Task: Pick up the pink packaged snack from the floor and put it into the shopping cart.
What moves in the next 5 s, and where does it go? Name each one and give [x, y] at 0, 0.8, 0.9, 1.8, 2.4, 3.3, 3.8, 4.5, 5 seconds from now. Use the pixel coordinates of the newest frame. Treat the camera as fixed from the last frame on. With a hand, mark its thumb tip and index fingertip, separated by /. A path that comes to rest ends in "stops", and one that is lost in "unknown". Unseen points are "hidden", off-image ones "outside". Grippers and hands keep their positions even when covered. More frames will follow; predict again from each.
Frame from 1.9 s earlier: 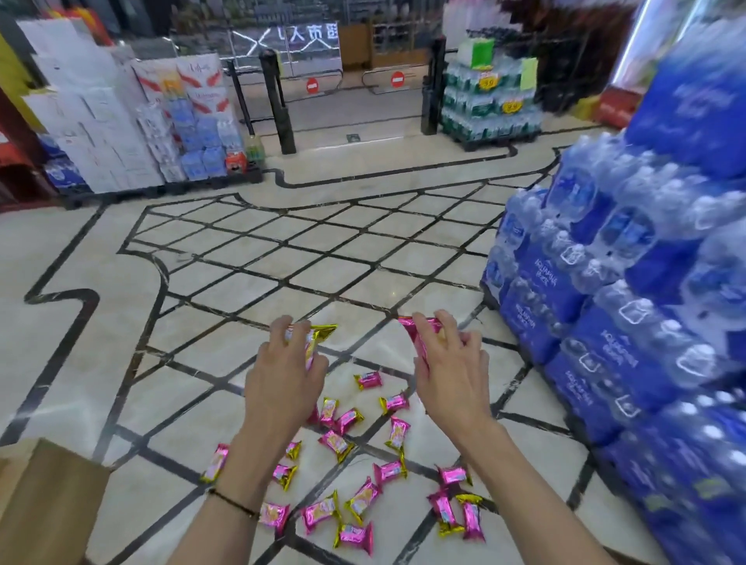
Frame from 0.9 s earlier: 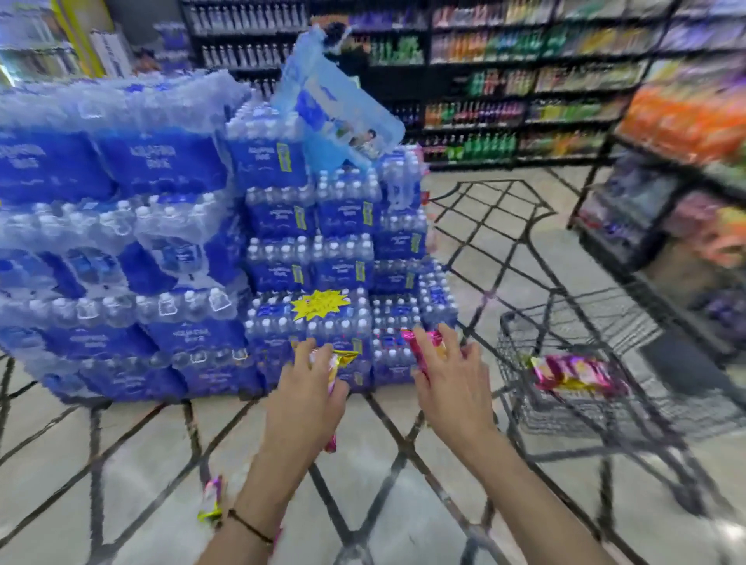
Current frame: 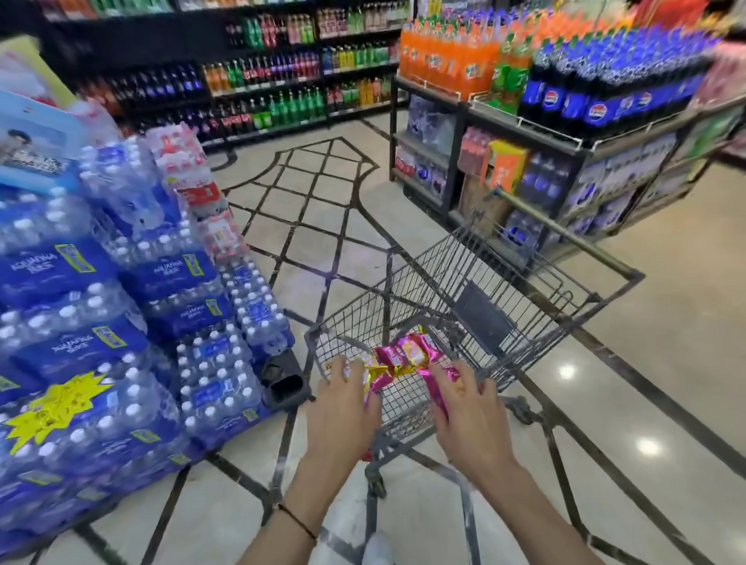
pink and gold snack pack: [369, 384] [395, 321] [403, 331] [403, 392] [402, 379] [406, 393] [406, 393] hidden hidden
pink and gold snack pack: [438, 384] [437, 298] [439, 302] [425, 375] [426, 361] [440, 371] [440, 371] hidden hidden
left hand: [371, 388]/[360, 366] [407, 328]/[394, 321] [411, 331]/[398, 326] [411, 394]/[396, 385] [409, 380]/[393, 368] [358, 265]/[335, 264] [374, 315]/[337, 317] outside unknown
right hand: [435, 405]/[434, 361] [438, 314]/[431, 295] [440, 315]/[432, 299] [434, 389]/[419, 370] [434, 368]/[424, 350] [402, 236]/[393, 225] [391, 264]/[364, 250] outside unknown

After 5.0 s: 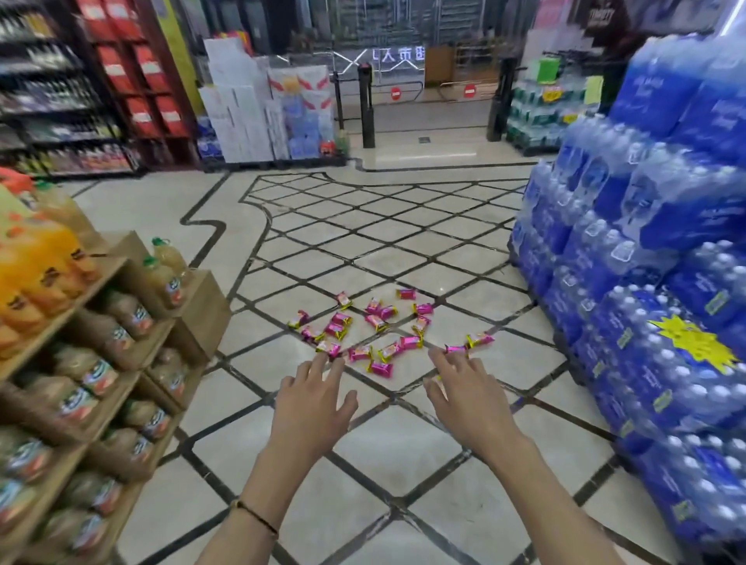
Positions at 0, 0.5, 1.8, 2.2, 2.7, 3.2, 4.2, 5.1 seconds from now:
pink and gold snack pack: [359, 353] [359, 353] [359, 353] [359, 353] [359, 353] [363, 352] [345, 248] [345, 170]
pink and gold snack pack: [388, 351] [388, 351] [388, 351] [388, 351] [388, 351] [387, 349] [383, 241] [397, 171]
left hand: [353, 396]/[338, 369] [368, 310]/[359, 295] [363, 277]/[361, 275] [362, 331]/[364, 323] [362, 360]/[370, 344] [364, 356]/[366, 342] [347, 252]/[344, 241] [351, 173]/[343, 158]
right hand: [428, 379]/[431, 352] [418, 302]/[419, 286] [393, 280]/[390, 273] [395, 332]/[388, 324] [393, 356]/[377, 345] [393, 353]/[386, 341] [381, 247]/[383, 237] [394, 175]/[399, 165]

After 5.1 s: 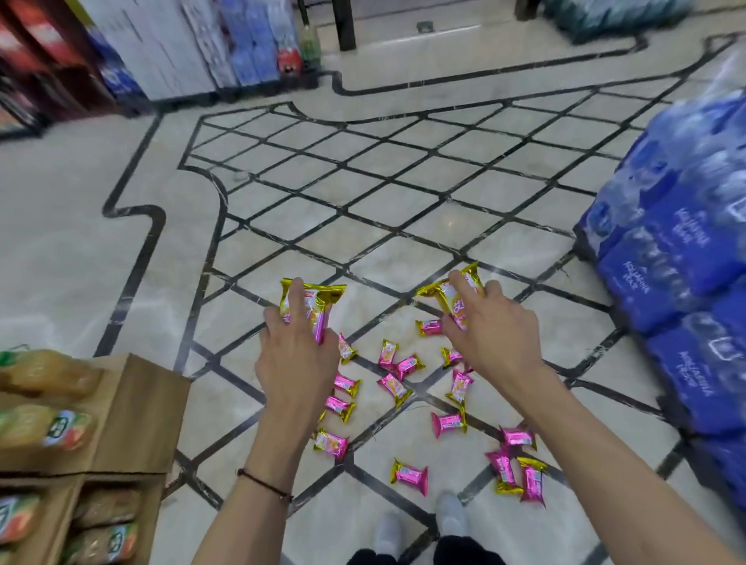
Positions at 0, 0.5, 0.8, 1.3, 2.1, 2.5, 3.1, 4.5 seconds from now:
pink and gold snack pack: [309, 309] [415, 303] [624, 435] hidden hidden hidden hidden outside
pink and gold snack pack: [455, 298] [594, 358] outside hidden hidden hidden hidden outside
left hand: [327, 325]/[298, 281] [427, 324]/[418, 261] [610, 441]/[631, 356] unknown
right hand: [447, 313]/[458, 274] [573, 361]/[623, 319] outside unknown

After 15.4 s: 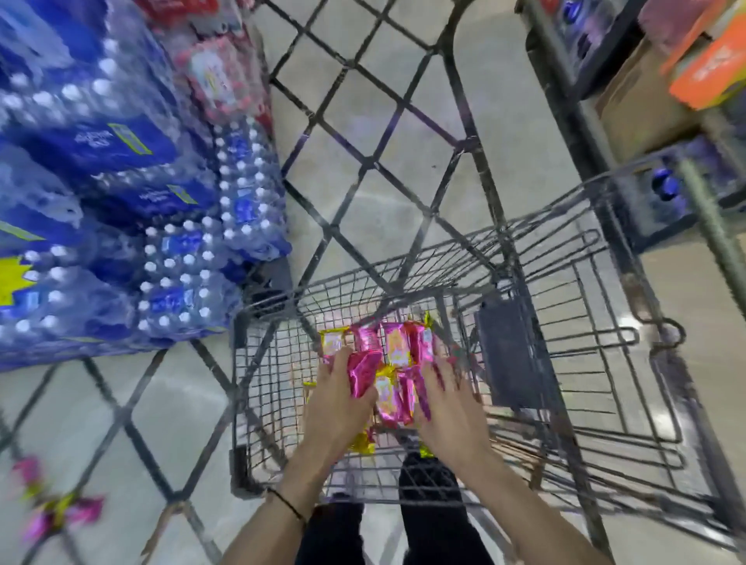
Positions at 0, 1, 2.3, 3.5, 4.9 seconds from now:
pink and gold snack pack: [358, 379] [380, 384] [352, 501] hidden hidden
pink and gold snack pack: [432, 388] [449, 385] [440, 516] hidden hidden
left hand: [375, 386]/[351, 346] [396, 380]/[368, 361] [227, 421]/[204, 391] unknown
right hand: [415, 404]/[425, 358] [437, 391]/[445, 364] [382, 362]/[383, 294] unknown

